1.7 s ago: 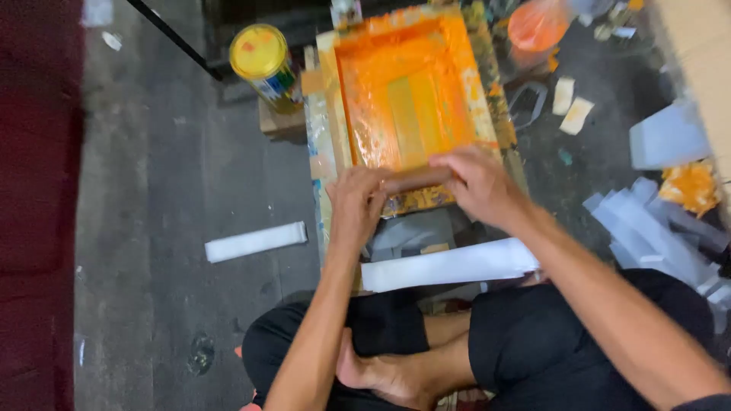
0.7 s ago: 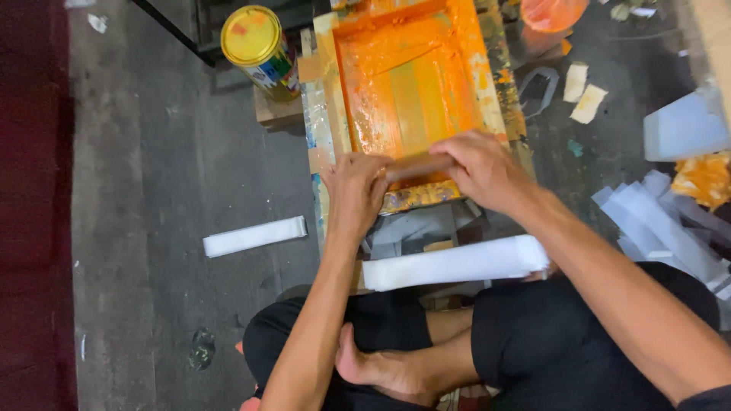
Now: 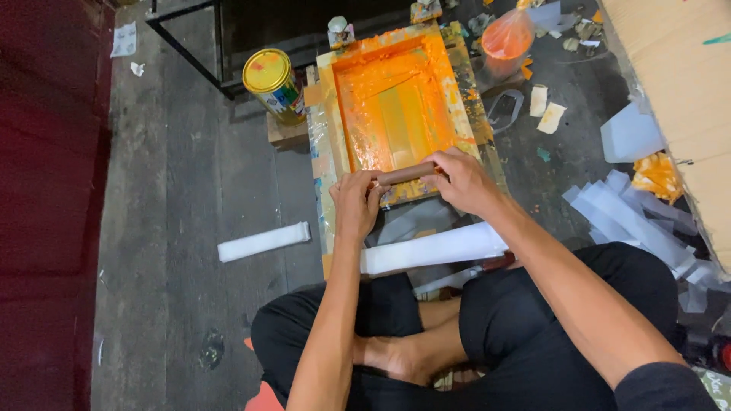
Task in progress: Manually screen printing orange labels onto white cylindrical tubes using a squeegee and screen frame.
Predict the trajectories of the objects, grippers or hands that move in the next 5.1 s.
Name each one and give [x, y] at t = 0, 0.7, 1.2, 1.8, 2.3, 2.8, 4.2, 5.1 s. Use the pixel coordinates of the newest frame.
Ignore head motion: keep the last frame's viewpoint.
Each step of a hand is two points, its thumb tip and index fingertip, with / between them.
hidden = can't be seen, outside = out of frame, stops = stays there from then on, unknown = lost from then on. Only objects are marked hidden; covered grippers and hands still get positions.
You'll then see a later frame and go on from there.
brown wooden squeegee: [407, 174] [403, 163] [373, 60] [393, 135] [409, 176] [406, 179] [387, 106] [411, 179]
left hand: [385, 186]/[386, 177] [386, 179]/[387, 172] [357, 93]/[361, 75] [374, 163]/[380, 150] [386, 187]/[390, 181] [385, 189]/[389, 185] [366, 134]/[378, 119] [389, 188]/[393, 181]
right hand: [423, 177]/[427, 169] [422, 172]/[422, 161] [407, 84]/[397, 66] [426, 148]/[410, 139] [431, 180]/[427, 174] [425, 181]/[428, 175] [424, 133]/[408, 119] [426, 179]/[429, 177]

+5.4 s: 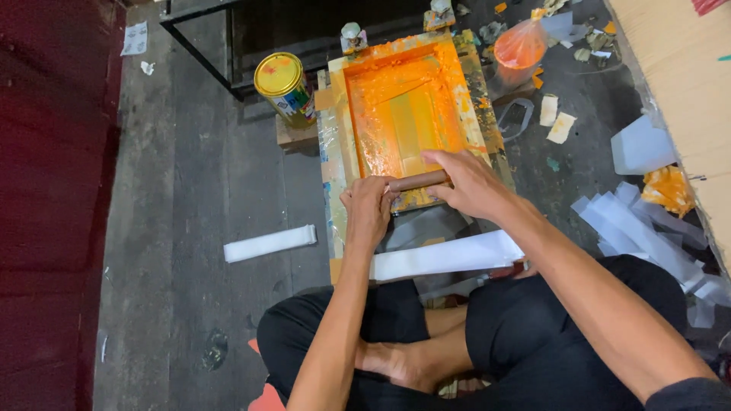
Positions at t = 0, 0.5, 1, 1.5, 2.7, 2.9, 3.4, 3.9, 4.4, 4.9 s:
brown wooden squeegee: [417, 182] [421, 184] [476, 134] [469, 131] stops
orange-inked wooden screen frame: [408, 116] [408, 116] [408, 116] [412, 117] [409, 83] [414, 90] [411, 116] [403, 113] stops
translucent white plastic strip: hidden hidden hidden hidden [407, 185] [401, 223] [445, 216] [310, 206] [273, 219] [274, 221]
left hand: [395, 191]/[401, 185] [369, 173]/[353, 159] [376, 172]/[358, 158] [383, 210]/[349, 170] [358, 146]/[304, 113] [366, 158]/[312, 119] [383, 213]/[342, 172] [303, 211]/[306, 211] [248, 224]/[241, 222] [265, 240]/[258, 223]
right hand: [433, 190]/[421, 160] [428, 186]/[423, 182] [474, 144]/[494, 129] [484, 182]/[506, 152] [433, 220]/[437, 206] [440, 229]/[438, 226] [482, 228]/[468, 210] [323, 203]/[314, 193] [310, 213]/[308, 204] [313, 222]/[305, 204]

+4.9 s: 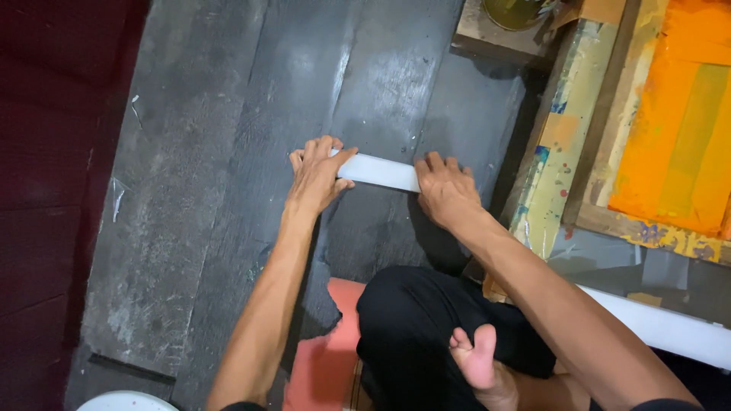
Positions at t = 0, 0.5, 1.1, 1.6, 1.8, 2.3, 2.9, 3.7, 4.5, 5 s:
translucent white plastic strip: [378, 171] [381, 174] [380, 194] stops
translucent white plastic strip: hidden hidden hidden [586, 317] [586, 317] [583, 316] [596, 307] [632, 323] [621, 314] [589, 315]
left hand: [352, 185]/[352, 160] [346, 181]/[354, 162] [422, 202]/[423, 169] [615, 354]/[619, 318] [618, 358]/[620, 328] [622, 359]/[624, 329] [637, 344]/[633, 325] [676, 359]/[677, 343] [571, 355]/[589, 313] [555, 336]/[565, 298]
right hand: [425, 195]/[425, 167] [427, 196]/[431, 181] [464, 225]/[461, 203] [671, 343]/[695, 333] [658, 351]/[693, 329] [665, 340]/[713, 328] [701, 340]/outside outside outside [704, 353]/outside

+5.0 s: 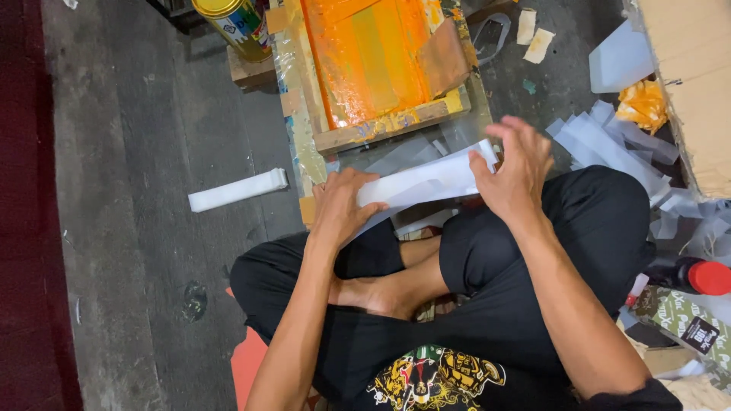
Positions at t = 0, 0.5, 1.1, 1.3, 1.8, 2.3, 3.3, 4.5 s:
orange-inked wooden screen frame: [375, 55] [375, 55] [375, 55] [375, 55] [375, 55] [375, 55] [375, 55] outside
translucent white plastic strip: [425, 183] [422, 181] [416, 171] [422, 169] [421, 167] [422, 185] [428, 148] [377, 68]
left hand: [386, 208]/[378, 178] [395, 213]/[379, 177] [426, 184]/[421, 154] [435, 179]/[423, 173] [357, 190]/[361, 186] [413, 188]/[411, 147] [347, 174]/[349, 164] [292, 18]/[268, 5]
right hand: [473, 154]/[488, 132] [464, 158]/[465, 165] [420, 161]/[421, 164] [429, 161]/[428, 161] [493, 146]/[491, 139] [462, 177]/[456, 184] [504, 129]/[498, 123] [383, 125]/[384, 112]

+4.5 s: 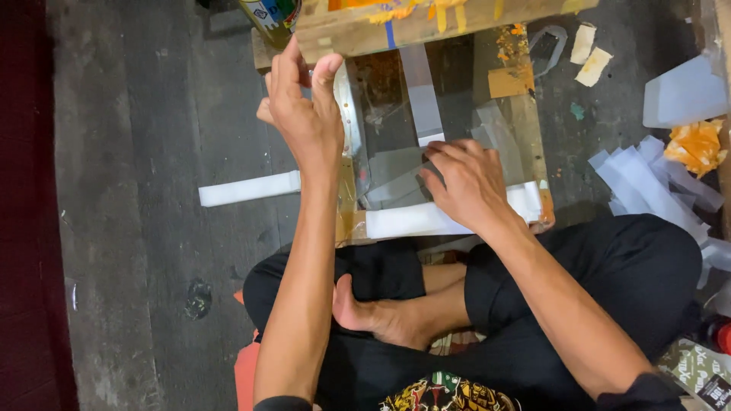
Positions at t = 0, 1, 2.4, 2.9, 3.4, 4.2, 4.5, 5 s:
brown wooden squeegee: hidden hidden [414, 32] [395, 15] [413, 149] [412, 153] [403, 100] [383, 5]
orange-inked wooden screen frame: [434, 14] [445, 22] [408, 69] stops
left hand: [341, 55]/[311, 30] [353, 72]/[320, 47] [376, 76]/[348, 36] [369, 29]/[368, 10] [383, 157]/[388, 142] [385, 161]/[386, 153] [368, 112]/[380, 103] [348, 21]/outside
right hand: [425, 173]/[428, 156] [433, 179]/[432, 159] [438, 52]/[432, 26] [417, 33]/[410, 6] [430, 159]/[430, 133] [430, 158]/[429, 140] [424, 106]/[421, 93] unknown

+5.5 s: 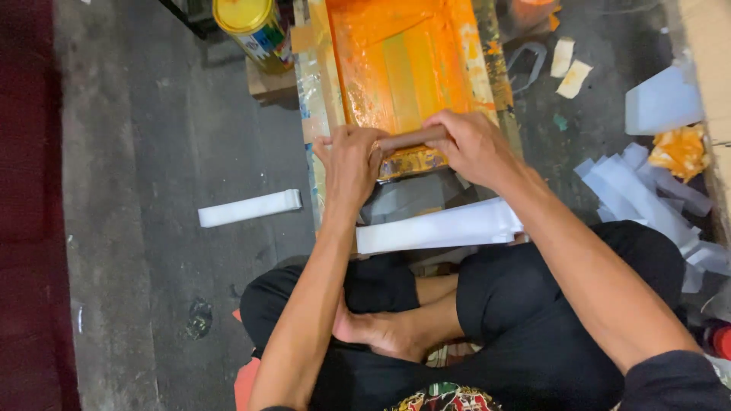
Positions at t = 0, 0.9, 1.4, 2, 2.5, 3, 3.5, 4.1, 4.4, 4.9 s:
brown wooden squeegee: [410, 139] [419, 161] [403, 107] [404, 62] [422, 165] [428, 177] [428, 176] [404, 89] [402, 64] [419, 155]
left hand: [380, 151]/[387, 137] [393, 172]/[397, 162] [371, 117]/[376, 105] [370, 72]/[375, 56] [395, 176]/[399, 167] [399, 186]/[402, 175] [396, 185]/[401, 174] [374, 106]/[379, 88] [369, 78]/[379, 62] [386, 164]/[396, 150]
right hand: [432, 138]/[433, 128] [439, 164]/[437, 153] [429, 103]/[414, 87] [428, 66]/[419, 49] [449, 169]/[439, 156] [447, 182]/[441, 166] [447, 184]/[441, 169] [426, 97]/[416, 74] [424, 66]/[413, 47] [446, 160]/[435, 143]

